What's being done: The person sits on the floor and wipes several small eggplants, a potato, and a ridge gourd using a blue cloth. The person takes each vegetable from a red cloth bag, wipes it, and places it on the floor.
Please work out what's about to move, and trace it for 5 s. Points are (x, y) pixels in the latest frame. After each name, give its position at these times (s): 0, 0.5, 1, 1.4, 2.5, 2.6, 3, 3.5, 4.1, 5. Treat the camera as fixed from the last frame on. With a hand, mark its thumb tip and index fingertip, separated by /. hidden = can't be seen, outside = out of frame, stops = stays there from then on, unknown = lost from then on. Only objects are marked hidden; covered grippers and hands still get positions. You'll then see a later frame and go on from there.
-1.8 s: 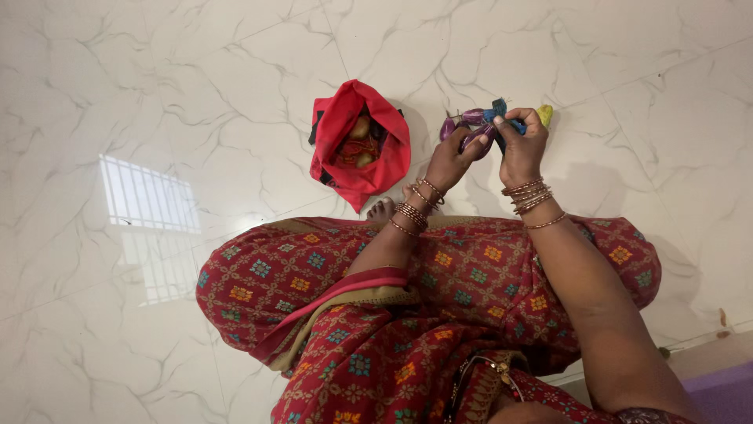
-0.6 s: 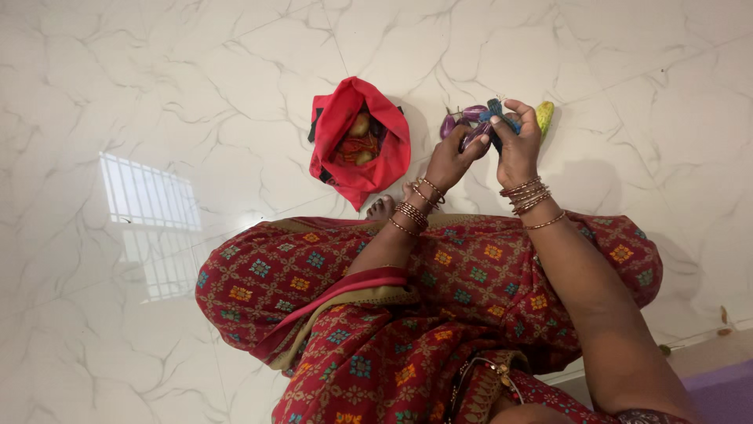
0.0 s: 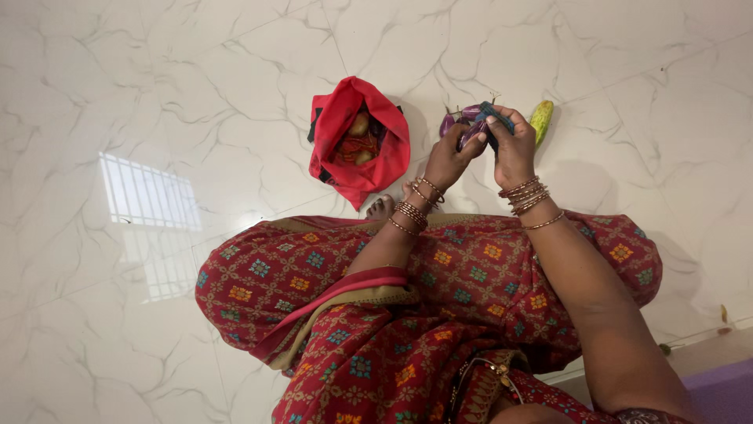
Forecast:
blue checked cloth: (495, 120) (493, 123) (482, 129) (467, 133) (458, 120) (460, 118) (464, 120) (474, 116) (531, 111) (467, 133)
small purple eggplant: (474, 132) (471, 130) (462, 131) (453, 124) (451, 122) (452, 121) (456, 124) (469, 129) (509, 152) (469, 141)
left hand: (483, 137)/(474, 134) (482, 135)/(472, 133) (469, 127)/(463, 129) (446, 116)/(456, 130) (455, 129)/(454, 124) (461, 138)/(454, 121) (451, 128)/(460, 126) (468, 136)/(474, 139) (507, 150)/(508, 153) (474, 160)/(461, 145)
right hand: (490, 119)/(489, 109) (488, 120)/(486, 112) (476, 127)/(475, 117) (458, 141)/(460, 126) (442, 157)/(461, 119) (444, 156)/(465, 118) (449, 154)/(470, 116) (476, 133)/(485, 106) (545, 94)/(542, 81) (457, 140)/(459, 124)

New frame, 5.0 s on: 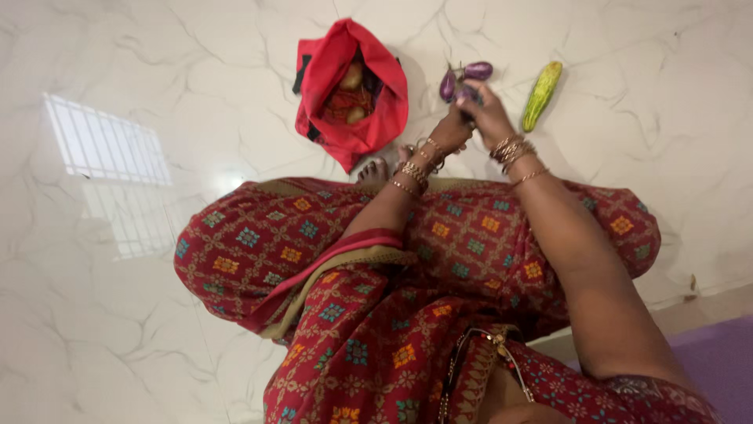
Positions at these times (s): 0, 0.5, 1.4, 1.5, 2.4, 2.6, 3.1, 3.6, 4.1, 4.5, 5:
blue checked cloth: (469, 94) (495, 39) (472, 34) (488, 32) (440, 71) (447, 70) (456, 77) (499, 114) (456, 167) (456, 161) (461, 154)
small purple eggplant: (466, 104) (489, 44) (465, 55) (460, 61) stops
small striped purple eggplant: (447, 86) (447, 86) (447, 86) (447, 86) hidden hidden (463, 97) stops
left hand: (473, 125)/(460, 107) (484, 182)/(481, 174) (477, 166)/(474, 154) (475, 163)/(471, 149) (464, 161)/(458, 150) (463, 160)/(457, 148) (459, 157)/(450, 149) (415, 98)/(415, 97) (373, 83)/(371, 89) (382, 71)/(372, 57) (377, 75)/(349, 58)
right hand: (459, 101)/(461, 84) (484, 52)/(493, 31) (481, 33)/(470, 27) (498, 26)/(488, 20) (435, 80)/(434, 72) (441, 85)/(441, 77) (459, 78)/(460, 78) (512, 111)/(508, 114) (469, 162)/(464, 164) (468, 158)/(465, 163) (472, 152)/(470, 158)

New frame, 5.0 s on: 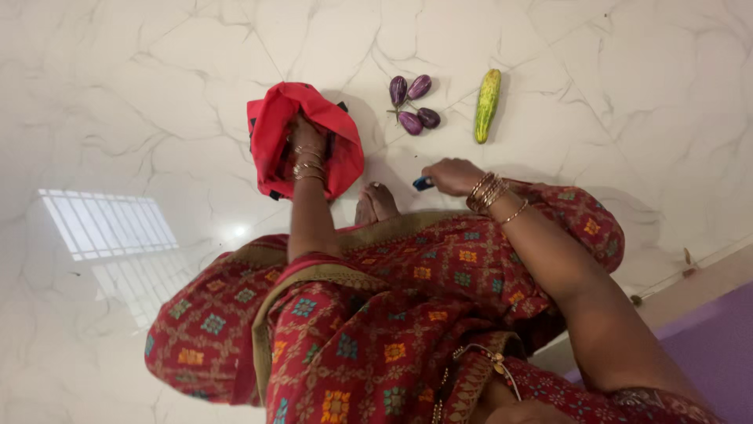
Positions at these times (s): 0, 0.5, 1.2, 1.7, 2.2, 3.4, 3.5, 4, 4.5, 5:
blue checked cloth: (422, 183) (425, 176) (422, 181) (421, 177) (431, 168) (452, 110) (453, 108) (465, 96) (470, 113) (480, 124)
dark purple long-stemmed eggplant: hidden hidden hidden hidden hidden (438, 124) (438, 121) (424, 130) (455, 140) (447, 144)
left hand: (327, 121)/(297, 110) (378, 207)/(373, 197) (397, 228)/(401, 213) (417, 224)/(417, 207) (443, 210)/(443, 202) (443, 144)/(433, 102) (444, 141)/(437, 101) (423, 142)/(425, 114) (466, 158)/(453, 123) (446, 162)/(457, 131)
right hand: (432, 179)/(432, 184) (434, 174)/(434, 176) (432, 177)/(429, 178) (430, 174)/(430, 176) (439, 164)/(436, 166) (451, 109)/(443, 98) (450, 103)/(443, 94) (464, 86)/(457, 76) (457, 107)/(465, 106) (474, 105)/(471, 113)

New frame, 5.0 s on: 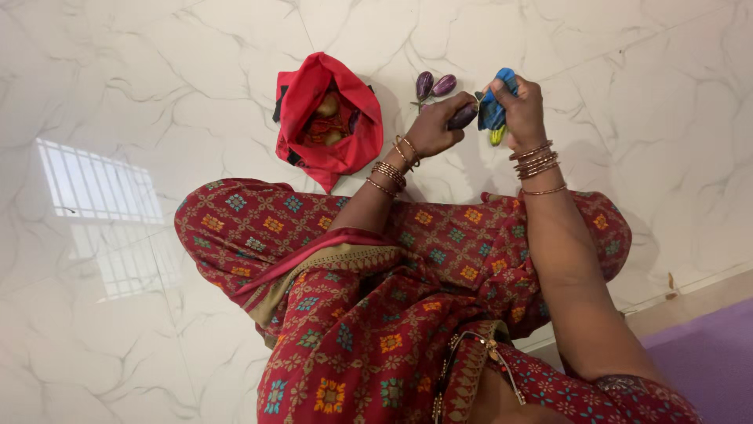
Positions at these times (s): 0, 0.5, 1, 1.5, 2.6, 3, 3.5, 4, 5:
blue checked cloth: (495, 101) (506, 98) (483, 91) (482, 95) (445, 102) (449, 101) (447, 99) (440, 97) (451, 87)
dark purple long-stemmed eggplant: (462, 115) (454, 111) (455, 109) (457, 112) (437, 101) (440, 107) (440, 105) (436, 103) (443, 99)
left hand: (459, 134)/(473, 105) (452, 130)/(461, 105) (466, 123)/(460, 99) (467, 127)/(461, 99) (435, 84)/(435, 82) (440, 96)/(445, 95) (439, 92)/(443, 90) (433, 88)/(441, 83) (439, 86)/(443, 81)
right hand: (492, 82)/(489, 90) (511, 77)/(500, 79) (482, 90)/(479, 84) (474, 97)/(475, 92) (448, 115)/(449, 89) (454, 118)/(448, 86) (452, 113)/(450, 80) (446, 109)/(444, 77) (456, 102)/(454, 80)

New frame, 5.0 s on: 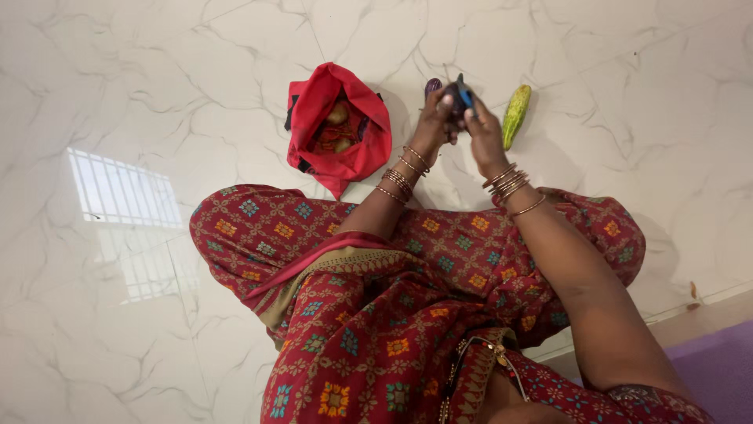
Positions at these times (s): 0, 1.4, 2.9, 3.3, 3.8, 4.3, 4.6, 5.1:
blue checked cloth: (461, 95) (511, 81) (473, 80) (477, 87) (481, 84) (488, 87) (448, 102) (463, 102)
dark purple long-stemmed eggplant: (453, 107) (466, 105) (446, 124) (446, 124) (454, 127) (455, 125) (444, 114) (454, 110)
left hand: (449, 94)/(453, 90) (463, 106)/(468, 89) (455, 102)/(455, 105) (455, 103)/(454, 106) (466, 111)/(463, 113) (463, 102)/(460, 114) (429, 88)/(455, 94) (444, 87)/(468, 91)
right hand: (466, 111)/(464, 88) (529, 79)/(518, 74) (479, 107)/(483, 81) (493, 97)/(492, 82) (502, 94)/(499, 84) (495, 93)/(497, 86) (457, 118)/(456, 105) (458, 117)/(460, 105)

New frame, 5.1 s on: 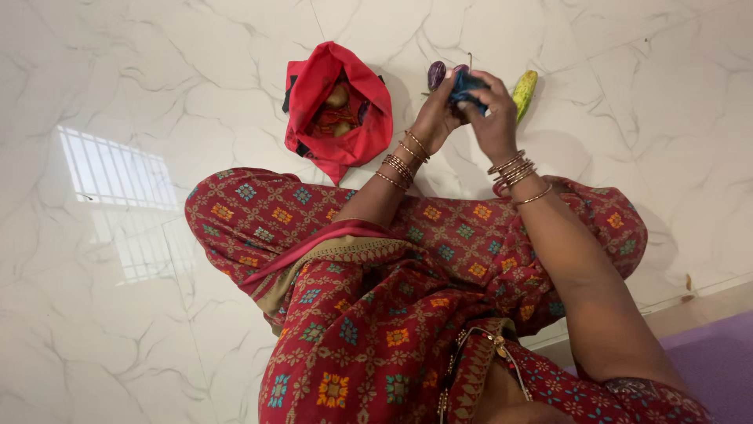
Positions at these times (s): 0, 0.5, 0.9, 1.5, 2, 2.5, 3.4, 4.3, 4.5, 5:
blue checked cloth: (468, 90) (490, 76) (479, 79) (507, 82) (516, 79) (512, 79) (499, 86) (498, 90) (497, 90) (490, 93)
dark purple long-stemmed eggplant: (459, 98) (472, 90) (465, 92) (482, 98) (483, 98) (476, 94) (469, 90) (470, 96) (471, 97) (462, 74)
left hand: (449, 74)/(473, 78) (473, 101)/(473, 72) (467, 99)/(465, 69) (481, 115)/(486, 79) (481, 115)/(488, 80) (463, 88)/(476, 78) (448, 70)/(472, 84) (462, 74)/(465, 116) (462, 75)/(465, 115) (463, 80)/(462, 82)
right hand: (462, 105)/(465, 93) (486, 84)/(488, 77) (480, 88)/(483, 78) (510, 73)/(506, 73) (515, 71)/(512, 67) (511, 73)/(508, 68) (494, 80)/(493, 77) (496, 83)/(495, 82) (497, 82)/(495, 81) (488, 83)/(485, 80)

